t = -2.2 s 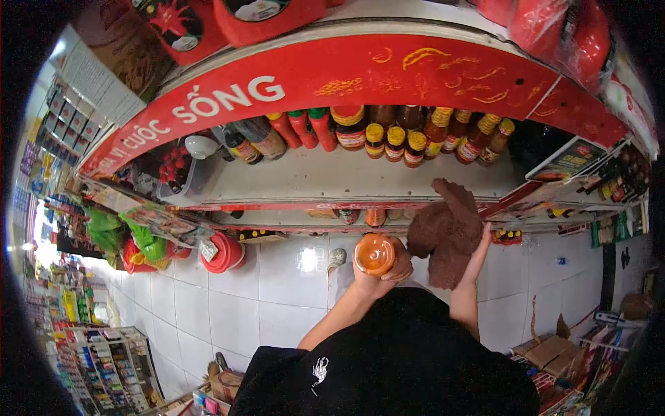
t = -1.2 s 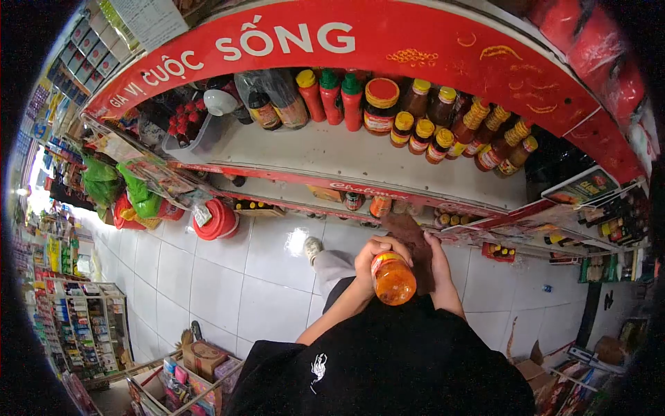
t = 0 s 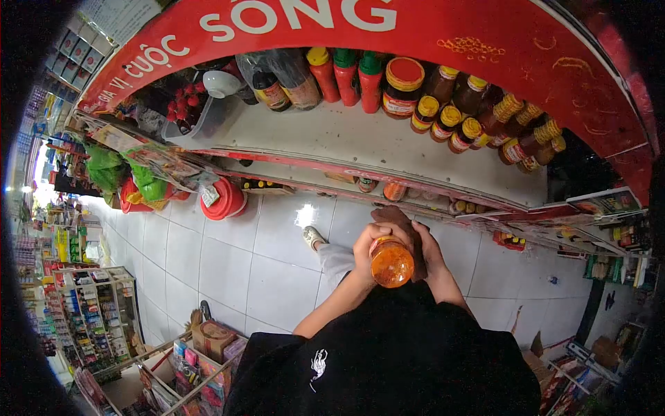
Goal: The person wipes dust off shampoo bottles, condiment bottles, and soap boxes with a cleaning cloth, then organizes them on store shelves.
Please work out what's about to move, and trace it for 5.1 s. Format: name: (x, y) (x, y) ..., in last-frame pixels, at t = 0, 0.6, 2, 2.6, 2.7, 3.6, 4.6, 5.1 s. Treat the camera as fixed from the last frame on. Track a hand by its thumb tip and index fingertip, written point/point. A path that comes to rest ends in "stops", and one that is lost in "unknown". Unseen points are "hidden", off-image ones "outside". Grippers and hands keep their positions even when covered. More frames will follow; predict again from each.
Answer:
brown cleaning cloth: (405, 234) (400, 235) (405, 254) (387, 255) (397, 252) (380, 241) (395, 241) (417, 280)
small yellow-lidded sauce jar: (392, 262) (387, 265) (362, 236) (383, 254) (391, 235) (381, 250) (372, 238) (394, 242)
left hand: (379, 226)/(404, 243) (372, 232)/(398, 246) (335, 204)/(367, 212) (361, 229)/(389, 219) (372, 237)/(389, 203) (388, 249)/(387, 232) (374, 232)/(367, 223) (407, 233)/(395, 226)
right hand: (415, 219)/(398, 223) (410, 223)/(392, 224) (413, 218)/(398, 216) (419, 215)/(400, 213) (423, 213)/(407, 208) (408, 262)/(414, 235) (402, 264)/(397, 238) (431, 292)/(422, 230)

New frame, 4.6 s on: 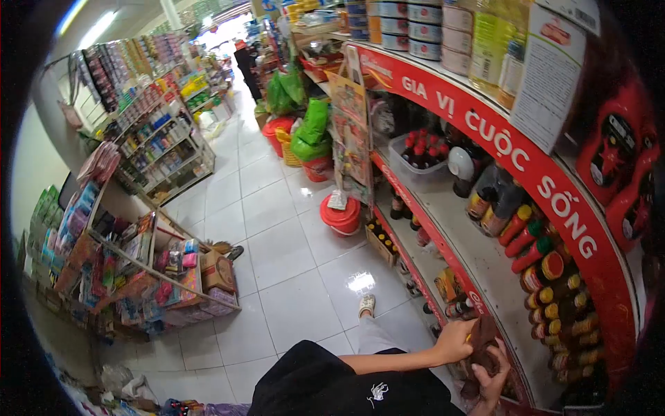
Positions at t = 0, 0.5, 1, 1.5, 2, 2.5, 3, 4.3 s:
brown cleaning cloth: (483, 352) (485, 377) (459, 383) (463, 365) (442, 385) (432, 372) (458, 359) (473, 369)
small yellow-lidded sauce jar: (474, 340) (492, 349) (477, 361) (471, 361) (465, 360) (460, 360) (459, 345) (529, 291)
left hand: (480, 337)/(478, 330) (505, 348)/(500, 341) (487, 361)/(484, 352) (479, 340)/(473, 339) (471, 364)/(468, 356) (471, 361)/(472, 353) (457, 350)/(471, 331) (530, 307)/(531, 287)
right hand: (475, 367)/(484, 351) (489, 387)/(508, 353) (474, 372)/(486, 351) (470, 364)/(470, 353) (466, 355)/(464, 348) (466, 354)/(462, 349) (466, 340)/(457, 336) (489, 360)/(483, 355)

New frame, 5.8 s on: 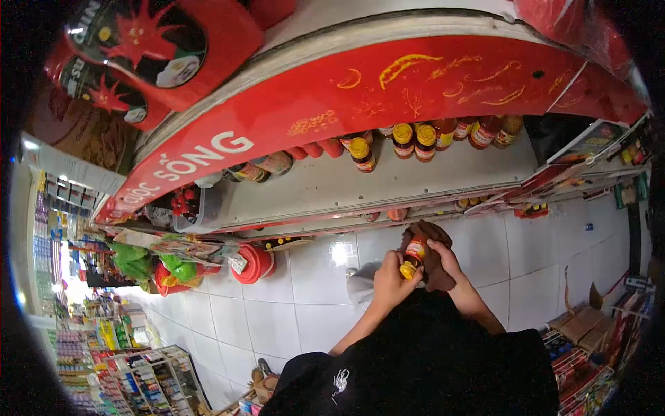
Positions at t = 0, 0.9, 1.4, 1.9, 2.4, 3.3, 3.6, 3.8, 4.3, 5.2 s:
brown cleaning cloth: (434, 255) (368, 287) (373, 287) (375, 294) (383, 292) (392, 294) (393, 299) (387, 297) (381, 298) (369, 320)
small yellow-lidded sauce jar: (412, 256) (360, 300) (366, 297) (368, 302) (374, 291) (379, 298) (383, 300) (377, 304) (362, 316) (363, 315)
left hand: (420, 270)/(400, 262) (370, 301)/(369, 298) (373, 302)/(366, 287) (373, 308)/(368, 294) (378, 298)/(371, 284) (372, 291)/(374, 306) (382, 298)/(386, 306) (386, 314)/(376, 310) (380, 304)/(381, 309) (370, 331)/(346, 305)
right hand: (428, 242)/(416, 234) (363, 294)/(364, 282) (366, 291)/(365, 276) (367, 291)/(368, 286) (382, 276)/(377, 277) (389, 285)/(385, 279) (391, 290)/(384, 289) (382, 286)/(378, 291) (365, 296)/(364, 285) (374, 308)/(365, 309)

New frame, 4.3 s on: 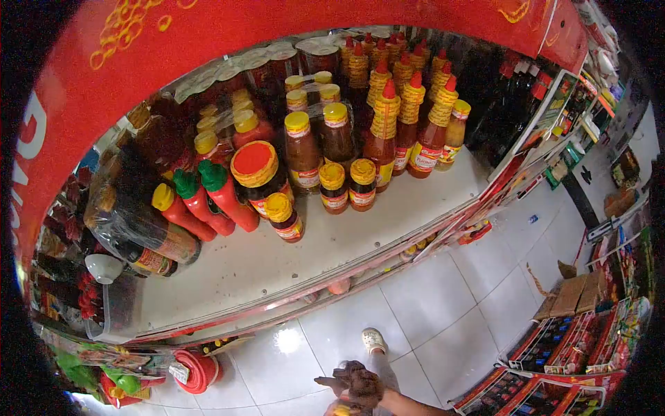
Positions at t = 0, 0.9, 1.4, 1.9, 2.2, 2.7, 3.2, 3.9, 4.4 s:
brown cleaning cloth: (359, 384) (359, 415) (367, 350) (423, 313) (438, 300) (439, 293) (442, 336) outside hidden
small yellow-lidded sauce jar: (344, 409) (348, 412) (368, 388) (337, 260) (313, 209) (310, 204) stops
small yellow-lidded sauce jar: (332, 187) (332, 187) (332, 187) (332, 187) (332, 187) (337, 188) (381, 264) outside outside
left hand: (361, 391)/(363, 394) outside/(321, 409) (386, 398)/(350, 391) (336, 285)/(330, 248) (317, 224)/(316, 207) (348, 193)/(328, 147) (403, 269)/(371, 246) outside unknown
right hand: (338, 388)/(331, 375) (360, 402)/(348, 405) (382, 331)/(376, 332) (435, 284)/(414, 294) (445, 271)/(435, 280) (442, 266)/(434, 277) (439, 317)/(425, 326) unknown

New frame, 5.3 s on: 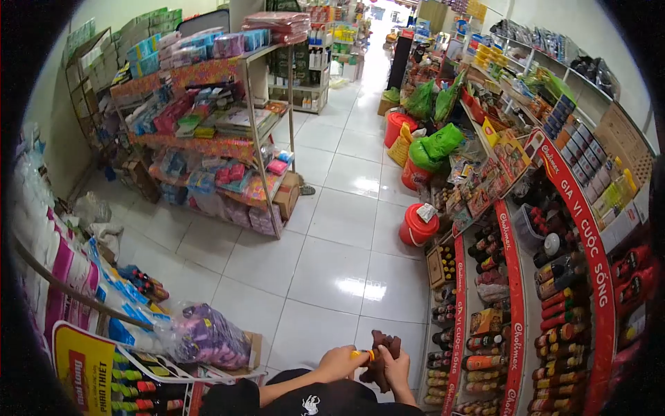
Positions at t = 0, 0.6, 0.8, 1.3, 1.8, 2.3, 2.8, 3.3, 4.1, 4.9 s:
brown cleaning cloth: (381, 359) (377, 351) (377, 359) (396, 358) (405, 345) (420, 351) (417, 372) (372, 360) (417, 385) (473, 413)
small yellow-lidded sauce jar: (364, 356) (358, 360) (364, 370) (381, 369) (395, 347) (404, 361) (383, 374) (359, 366) (398, 372) (525, 374)
left hand: (366, 354)/(355, 361) (374, 368)/(366, 365) (374, 384)/(360, 374) (388, 367)/(378, 376) (405, 343)/(399, 350) (417, 374)/(397, 368) (389, 359)/(391, 381) (375, 377)/(353, 369) (419, 353)/(405, 355) (532, 376)/(543, 374)
right hand: (382, 348)/(382, 348) (379, 352)/(385, 333) (377, 353)/(378, 351) (412, 335)/(400, 340) (406, 357)/(420, 333) (433, 350)/(429, 338) (422, 367)/(413, 356) (382, 352)/(371, 349) (420, 368)/(404, 369) (488, 413)/(487, 405)

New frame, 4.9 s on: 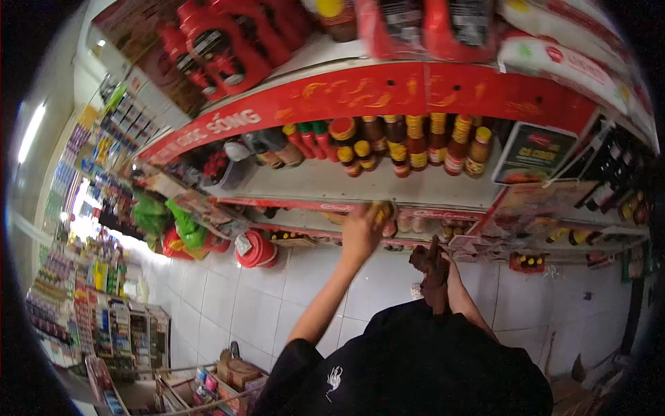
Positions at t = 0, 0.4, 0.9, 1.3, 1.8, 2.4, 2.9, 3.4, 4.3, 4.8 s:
brown cleaning cloth: (432, 275) (467, 266) (473, 269) (455, 267) (273, 338) outside outside outside outside outside
small yellow-lidded sauce jar: (382, 215) (379, 149) (382, 155) stops
small yellow-lidded sauce jar: (400, 159) (400, 159) (403, 159) (403, 185) (292, 316) (267, 406) outside outside outside outside
left hand: (380, 222)/(381, 202) (380, 150)/(384, 128) (399, 153)/(392, 132) (408, 187)/(395, 171) (277, 319)/(286, 300) outside/(249, 413) outside outside outside outside
right hand: (441, 249)/(427, 251) (477, 243)/(465, 241) (477, 249)/(464, 242) (466, 243)/(450, 242) (300, 372)/(285, 346) outside/(267, 408) outside outside outside outside/(248, 409)

